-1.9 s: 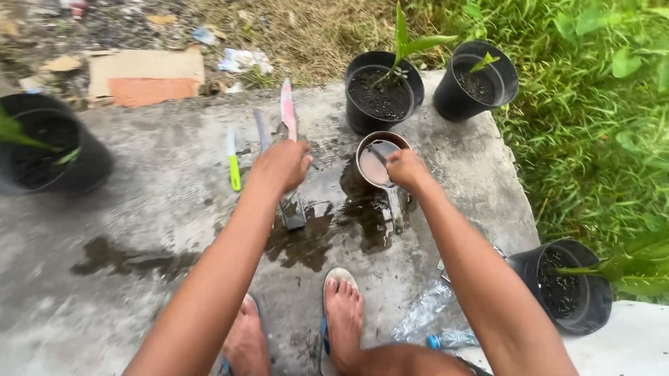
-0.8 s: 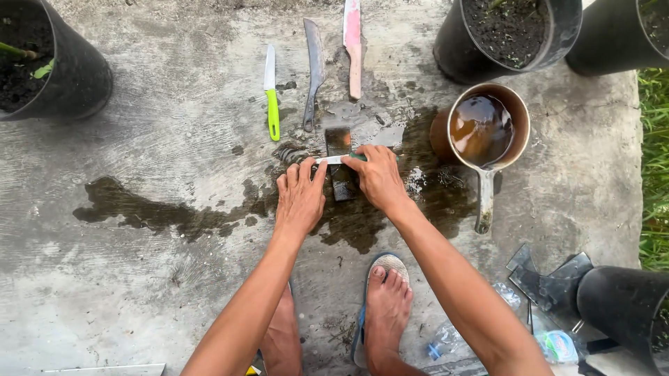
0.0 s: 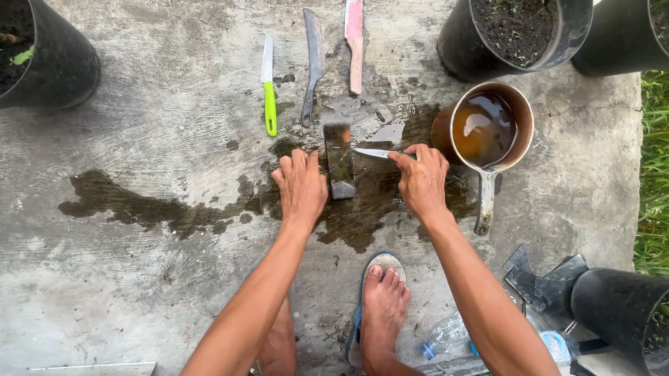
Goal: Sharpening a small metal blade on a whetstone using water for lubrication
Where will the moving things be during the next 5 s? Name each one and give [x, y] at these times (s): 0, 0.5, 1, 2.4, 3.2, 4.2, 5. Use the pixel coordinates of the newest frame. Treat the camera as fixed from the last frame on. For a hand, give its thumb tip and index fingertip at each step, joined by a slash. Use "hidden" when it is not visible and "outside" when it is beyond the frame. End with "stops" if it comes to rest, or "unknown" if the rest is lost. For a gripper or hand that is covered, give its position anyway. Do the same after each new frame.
small knife with dark green handle: [385, 155] [381, 159] [381, 149] [381, 150] [349, 153] [377, 153] [371, 150]
left hand: [316, 178]/[314, 159] [324, 182]/[325, 166] [317, 177]/[314, 148] [345, 174]/[361, 149] [310, 188]/[326, 159] [336, 180]/[356, 156] [329, 181]/[348, 151]
right hand: [403, 162]/[391, 160] [397, 168]/[386, 164] [398, 161]/[386, 153] [405, 158]/[386, 155] [372, 156]/[350, 158] [397, 162]/[380, 158] [394, 156]/[374, 155]

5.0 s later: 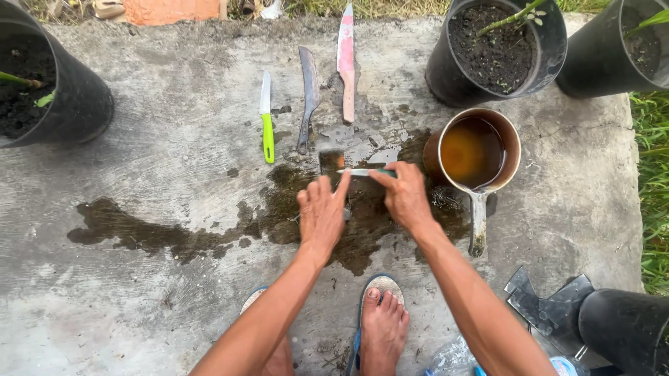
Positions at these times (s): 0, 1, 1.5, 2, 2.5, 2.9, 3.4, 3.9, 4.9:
small knife with dark green handle: [367, 172] [346, 174] [340, 174] [356, 174] [379, 173] [341, 175] [337, 175] [369, 172] [347, 178]
left hand: [327, 203]/[345, 174] [308, 209]/[325, 180] [302, 210]/[315, 179] [315, 206]/[330, 180] [341, 200]/[353, 173] [305, 206]/[320, 182] [299, 211]/[316, 182] [330, 201]/[351, 175] [309, 209]/[327, 184]
right hand: [390, 178]/[370, 177] [366, 177]/[349, 180] [358, 179]/[343, 180] [377, 179]/[361, 180] [402, 181]/[383, 177] [362, 177]/[342, 180] [360, 179]/[341, 181] [390, 179]/[373, 179] [371, 183]/[350, 183]

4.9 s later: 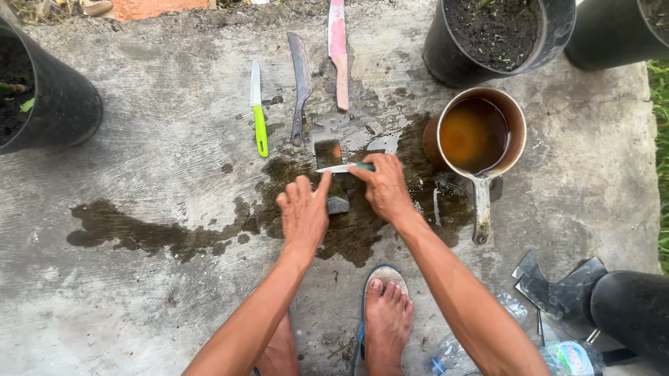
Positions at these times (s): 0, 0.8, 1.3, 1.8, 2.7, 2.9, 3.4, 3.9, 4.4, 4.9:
small knife with dark green handle: [346, 168] [377, 168] [332, 167] [376, 163] [381, 178] [375, 177] [367, 163] [332, 168] [333, 167] [357, 164]
left hand: [308, 202]/[325, 176] [340, 196]/[359, 173] [301, 203]/[314, 174] [337, 196]/[353, 171] [321, 197]/[317, 178] [322, 197]/[318, 180] [313, 196]/[314, 159] [309, 203]/[313, 175] [301, 201]/[312, 176] [324, 196]/[339, 171]
right hand: [371, 173]/[350, 173] [400, 176]/[382, 174] [352, 171]/[338, 172] [400, 166]/[382, 168] [398, 188]/[386, 182] [391, 187]/[378, 182] [389, 173]/[372, 168] [355, 173]/[337, 172] [358, 169]/[336, 171] [378, 169]/[360, 169]

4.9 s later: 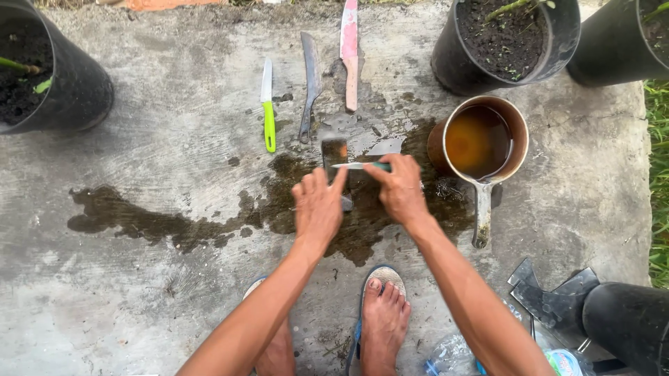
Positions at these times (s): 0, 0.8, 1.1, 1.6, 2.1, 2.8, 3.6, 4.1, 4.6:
small knife with dark green handle: [362, 166] [339, 166] [379, 165] [355, 166] [339, 167] [344, 165] [374, 163] [353, 165] [337, 166]
left hand: [328, 196]/[343, 172] [302, 199]/[319, 172] [344, 191]/[361, 168] [315, 196]/[335, 172] [300, 200]/[319, 174] [304, 198]/[322, 171] [331, 190]/[352, 165] [310, 193]/[331, 172] [294, 198]/[314, 170]
right hand: [382, 171]/[364, 171] [361, 170]/[342, 171] [404, 175]/[384, 171] [377, 172]/[359, 172] [363, 172]/[344, 173] [367, 169]/[347, 171] [396, 169]/[378, 169] [373, 168]/[354, 170] [362, 169]/[342, 171]

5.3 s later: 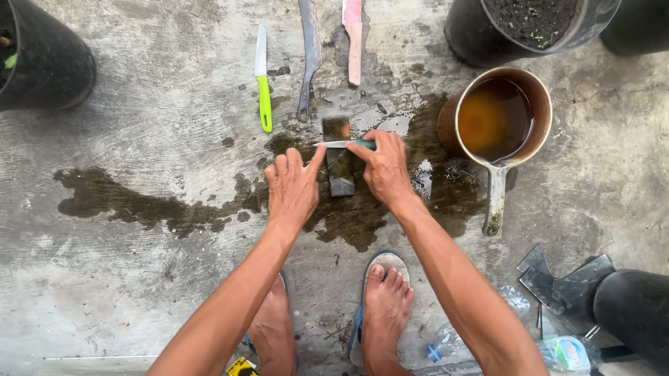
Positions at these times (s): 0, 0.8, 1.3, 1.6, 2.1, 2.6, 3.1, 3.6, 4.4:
small knife with dark green handle: [345, 144] [371, 146] [344, 146] [384, 146] [377, 146] [348, 145] [345, 144] [381, 143] [352, 145]
left hand: [301, 177]/[320, 149] [332, 174]/[349, 147] [314, 185]/[320, 149] [347, 179]/[358, 147] [337, 174]/[352, 147] [307, 178]/[320, 150] [304, 176]/[317, 147] [338, 170]/[354, 143] [310, 177]/[324, 149]
right hand: [371, 149]/[349, 150] [398, 153]/[376, 151] [368, 152]/[348, 152] [408, 158]/[387, 152] [398, 155]/[381, 151] [373, 151]/[351, 151] [372, 149]/[349, 150] [407, 151]/[383, 147] [376, 150]/[354, 149]

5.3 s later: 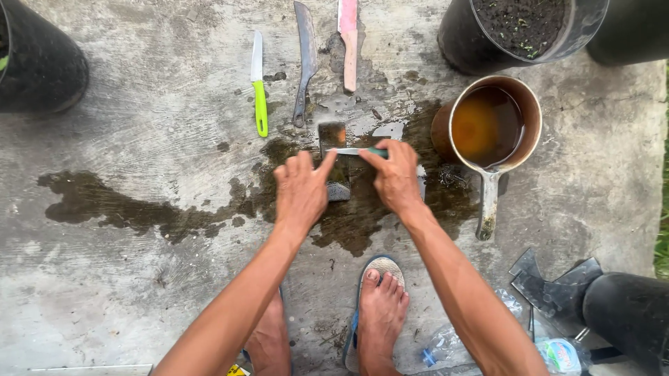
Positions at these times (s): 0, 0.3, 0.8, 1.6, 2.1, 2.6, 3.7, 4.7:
small knife with dark green handle: [358, 151] [394, 160] [381, 161] [320, 14] [176, 28] outside [245, 44] [215, 17]
left hand: [313, 181]/[330, 155] [313, 173]/[317, 146] [318, 182]/[318, 162] [278, 82]/[262, 71] [146, 84]/[115, 52] [166, 61]/[133, 12] [203, 88]/[193, 52] [166, 70]/[167, 37]
right hand: [379, 157]/[361, 157] [415, 169]/[396, 164] [400, 172]/[383, 166] [318, 29]/[335, 18] [282, 113]/[294, 67] [261, 139]/[197, 20] [276, 82]/outside [268, 130]/[198, 32]

